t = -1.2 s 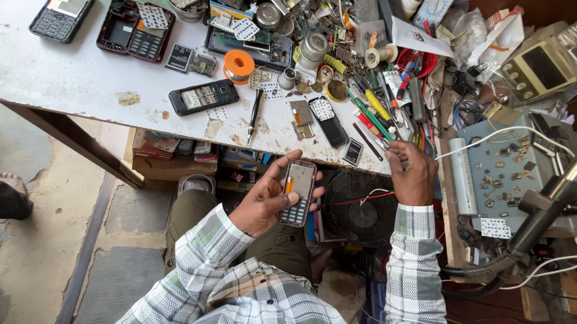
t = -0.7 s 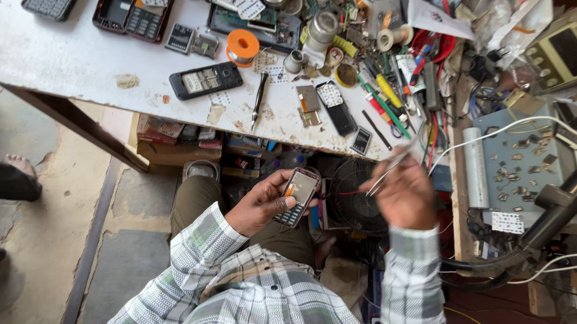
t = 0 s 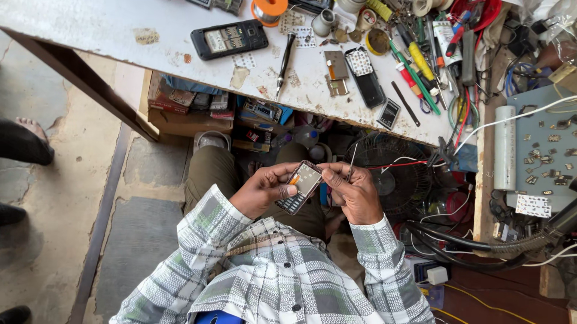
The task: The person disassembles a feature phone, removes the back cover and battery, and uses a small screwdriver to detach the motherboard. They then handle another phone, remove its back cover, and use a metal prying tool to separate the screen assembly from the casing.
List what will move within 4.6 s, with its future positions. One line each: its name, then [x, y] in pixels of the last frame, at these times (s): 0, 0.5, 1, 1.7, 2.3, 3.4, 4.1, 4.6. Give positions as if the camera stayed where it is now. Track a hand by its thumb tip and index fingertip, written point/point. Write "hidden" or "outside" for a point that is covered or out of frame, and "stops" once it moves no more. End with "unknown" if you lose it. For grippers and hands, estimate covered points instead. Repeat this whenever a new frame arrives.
opened keypad feature phone: [299, 187] [296, 195] [294, 194] [291, 188] [290, 189] [285, 231] [284, 235] [283, 235]
metal tweezers (prying tool): [352, 163] [344, 166] [341, 170] [324, 188] [322, 185] [336, 196] [331, 209] [326, 206]
left hand: [296, 192]/[307, 168] [291, 199]/[305, 176] [291, 197]/[302, 174] [271, 164]/[283, 169] [268, 166]/[279, 170] [286, 203]/[289, 215] [285, 206]/[287, 228] [287, 205]/[275, 232]
right hand: [329, 172]/[320, 168] [323, 177]/[315, 174] [320, 176]/[313, 172] [300, 196]/[298, 191] [300, 197]/[296, 190] [317, 205]/[322, 194] [308, 209]/[314, 202] [304, 208]/[311, 201]

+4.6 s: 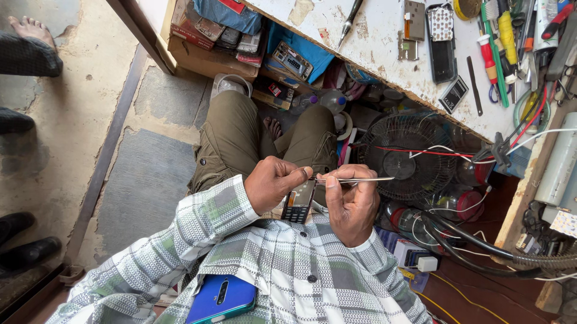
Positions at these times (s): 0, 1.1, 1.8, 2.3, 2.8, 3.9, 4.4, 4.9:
metal tweezers (prying tool): [355, 180] [343, 149] [326, 138] [321, 138] [319, 139] [318, 144] [320, 146] [325, 144]
left hand: [309, 170]/[291, 196] [311, 171]/[291, 194] [302, 166]/[292, 183] [296, 164]/[304, 175] [295, 164]/[300, 180] [295, 162]/[299, 180] [297, 162]/[303, 179] [296, 161]/[309, 178]
right hand: [331, 178]/[339, 171] [324, 162]/[332, 152] [314, 151]/[317, 146] [311, 150]/[314, 147] [311, 150]/[311, 148] [310, 152]/[310, 150] [313, 152]/[313, 151] [312, 155]/[316, 155]

